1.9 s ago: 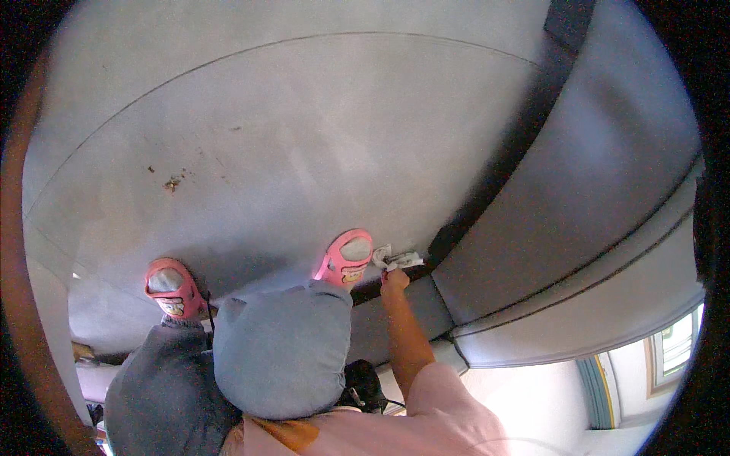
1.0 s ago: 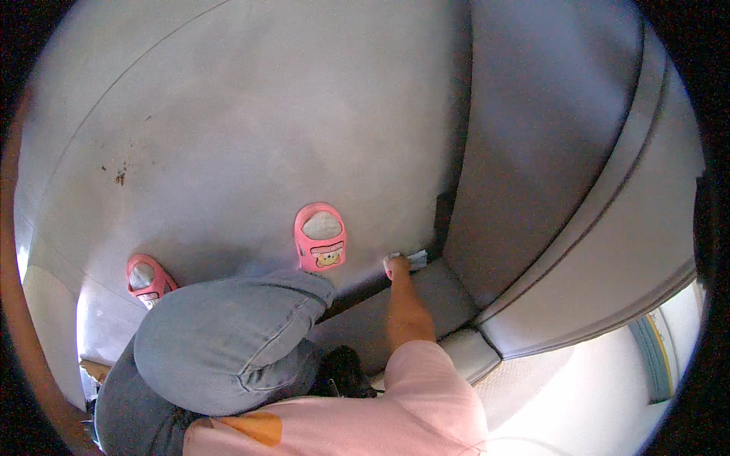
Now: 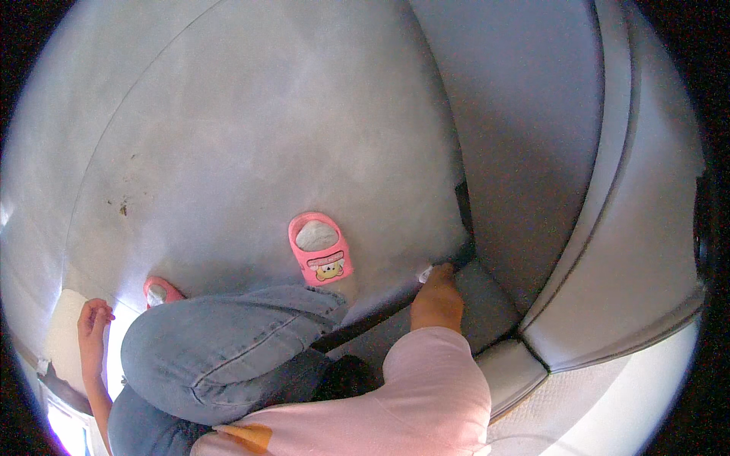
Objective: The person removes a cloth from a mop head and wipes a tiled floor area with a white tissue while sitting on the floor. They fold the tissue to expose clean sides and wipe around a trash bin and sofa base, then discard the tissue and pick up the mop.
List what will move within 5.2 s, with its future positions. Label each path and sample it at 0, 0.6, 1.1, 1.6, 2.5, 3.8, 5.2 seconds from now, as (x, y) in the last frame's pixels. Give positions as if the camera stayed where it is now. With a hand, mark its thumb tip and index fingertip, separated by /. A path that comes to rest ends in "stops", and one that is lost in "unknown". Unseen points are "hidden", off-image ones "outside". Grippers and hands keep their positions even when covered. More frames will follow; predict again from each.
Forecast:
white tissue: (425, 274) (456, 229) (444, 205) (227, 90) (456, 169) (381, 12) (109, 199)
left hand: (103, 308)/(106, 305) (109, 301)/(114, 297) (113, 303)/(117, 298) (127, 292)/(129, 286) (77, 175)/(80, 164) (72, 313)/(72, 307) (107, 311)/(101, 303)
right hand: (441, 265)/(445, 266) (441, 227)/(447, 220) (430, 224)/(447, 214) (252, 142)/(264, 113) (463, 160)/(472, 161) outside (127, 188)/(119, 182)

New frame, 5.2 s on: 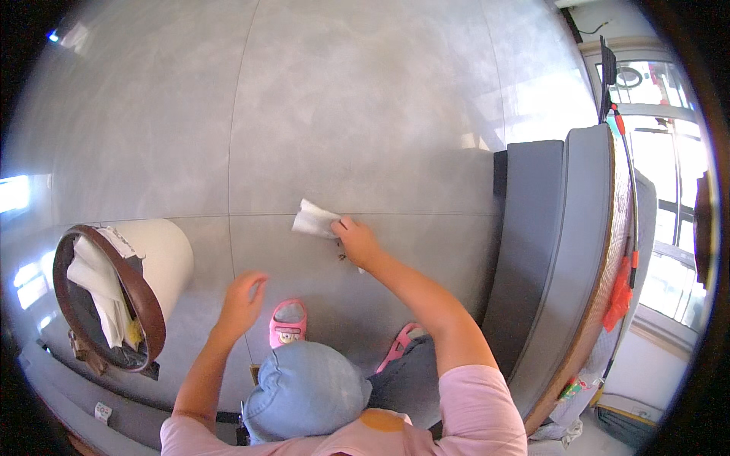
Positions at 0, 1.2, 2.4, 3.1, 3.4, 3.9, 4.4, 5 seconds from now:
white tissue: (317, 222) (282, 189) (327, 170) (392, 225) (354, 247) (399, 255) (420, 223) (349, 241)
left hand: (266, 285)/(268, 276) (259, 206)/(260, 200) (308, 190)/(311, 182) (362, 221)/(369, 219) (335, 234)/(341, 234) (385, 240)/(385, 239) (390, 218)/(396, 219) (324, 239)/(332, 235)
right hand: (348, 235)/(341, 225) (303, 174)/(297, 173) (350, 168)/(340, 162) (404, 235)/(404, 224) (367, 263)/(369, 251) (403, 271)/(410, 262) (429, 234)/(431, 226) (370, 254)/(370, 245)

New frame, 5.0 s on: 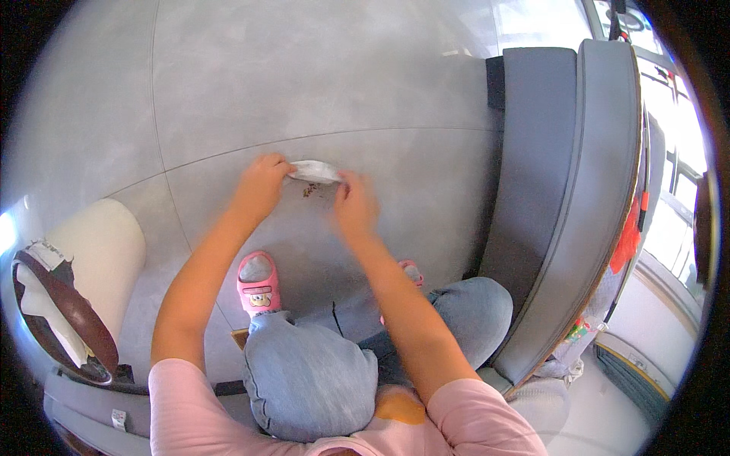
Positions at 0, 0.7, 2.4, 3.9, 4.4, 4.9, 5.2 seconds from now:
white tissue: (315, 172) (289, 155) (315, 184) (320, 200) (326, 194) (326, 186) (333, 185)
left hand: (283, 175)/(292, 168) (270, 191)/(279, 171) (305, 197)/(299, 191) (306, 202)/(322, 186) (314, 193)/(327, 180) (315, 185)/(324, 177) (324, 183)/(330, 174)
right hand: (343, 184)/(342, 173) (314, 150)/(307, 144) (335, 193)/(326, 178) (324, 211)/(332, 194) (330, 200)/(334, 189) (337, 189)/(337, 185) (338, 187)/(340, 182)

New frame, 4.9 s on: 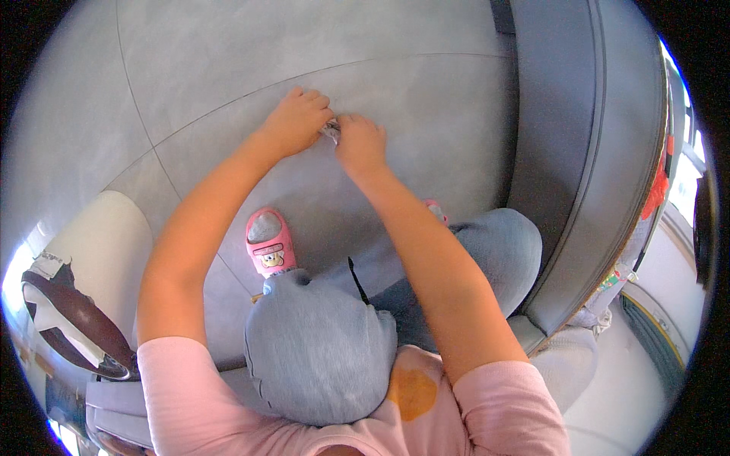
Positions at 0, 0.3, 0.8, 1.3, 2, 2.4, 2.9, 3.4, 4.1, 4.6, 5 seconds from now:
white tissue: (331, 130) (339, 128) (333, 88) (300, 100) (311, 138) (315, 141) (306, 135) (281, 147) (391, 138) (367, 168) (346, 118)
left hand: (319, 131)/(327, 121) (328, 127)/(333, 116) (312, 94)/(326, 77) (286, 119)/(290, 93) (308, 165)/(304, 142) (290, 191)/(291, 171) (276, 214)/(281, 208) (280, 217)/(283, 213) stops
right hand: (344, 132)/(344, 128) (345, 130)/(347, 124) (345, 89)/(344, 80) (317, 99)/(314, 92) (319, 147)/(321, 125) (313, 157)/(318, 131) (315, 143)/(312, 125) (292, 152)/(288, 131) (381, 140)/(391, 130) (358, 178)/(377, 166) (332, 128)/(351, 117)

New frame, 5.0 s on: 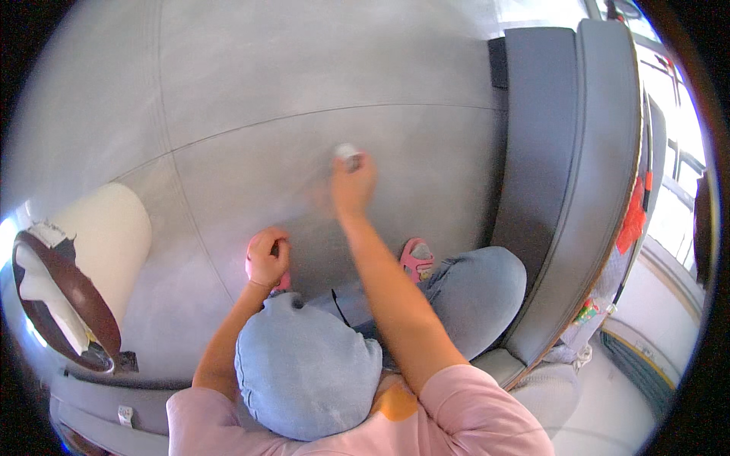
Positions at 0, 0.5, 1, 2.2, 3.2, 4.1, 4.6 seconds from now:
white tissue: (348, 154) (320, 118) (265, 169) (288, 185) (292, 106) (255, 186) (209, 258)
left hand: (280, 240)/(283, 238) (286, 240)/(288, 237) (268, 249)/(271, 244) (238, 249)/(239, 246) (222, 243)/(224, 242) (218, 245)/(214, 237) (218, 282)/(192, 264)
right hand: (335, 161)/(352, 154) (316, 130)/(322, 112) (277, 176)/(266, 161) (280, 189)/(297, 179) (299, 96)/(291, 94) (257, 177)/(251, 177) (224, 255)/(212, 235)

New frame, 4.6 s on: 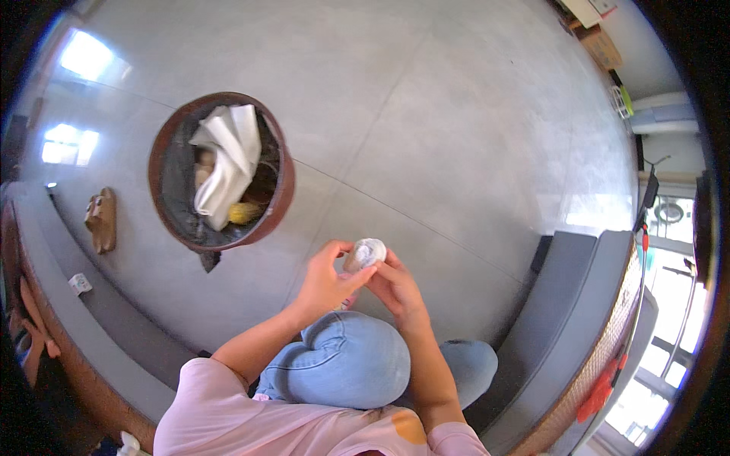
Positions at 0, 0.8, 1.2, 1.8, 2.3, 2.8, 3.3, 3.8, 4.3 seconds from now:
white tissue: (366, 254) (205, 162) hidden hidden hidden hidden hidden hidden hidden
white trash bin with brown rim: (221, 172) (221, 172) (221, 172) (221, 172) (219, 175) (376, 202) (455, 221) stops
left hand: (369, 268)/(355, 249) (198, 167)/(207, 152) (218, 156)/(226, 150) (104, 185)/(151, 157) (136, 180)/(155, 179) (233, 159)/(264, 162) (289, 150)/(280, 142) (582, 198)/(558, 197) unknown
right hand: (377, 259)/(367, 245) (434, 280)/(429, 270) (397, 255)/(388, 246) (150, 206)/(149, 161) (281, 150)/(274, 162) (438, 206)/(423, 207) (479, 231)/(472, 225) (548, 277)/(540, 269) outside

